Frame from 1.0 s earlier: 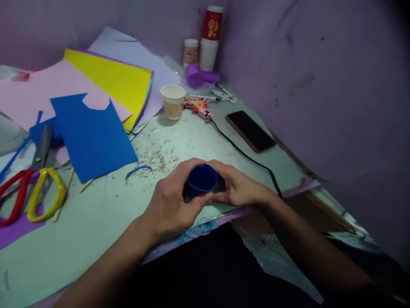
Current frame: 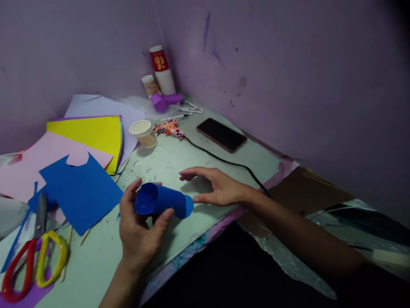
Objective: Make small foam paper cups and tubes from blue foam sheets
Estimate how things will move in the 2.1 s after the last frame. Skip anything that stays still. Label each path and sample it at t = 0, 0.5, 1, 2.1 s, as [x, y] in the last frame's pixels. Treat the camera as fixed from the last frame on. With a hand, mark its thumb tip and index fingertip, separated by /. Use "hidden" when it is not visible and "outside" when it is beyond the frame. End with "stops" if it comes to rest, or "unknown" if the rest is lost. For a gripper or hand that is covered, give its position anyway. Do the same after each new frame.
blue foam tube: [160, 201] [139, 200] [115, 186] [102, 185]
left hand: [172, 205]/[142, 180] [152, 199]/[120, 180] [129, 184]/[101, 172] [152, 249]/[140, 248]
right hand: [192, 202]/[179, 175] [198, 179]/[186, 169] [182, 147]/[178, 139] [132, 244]/[130, 252]

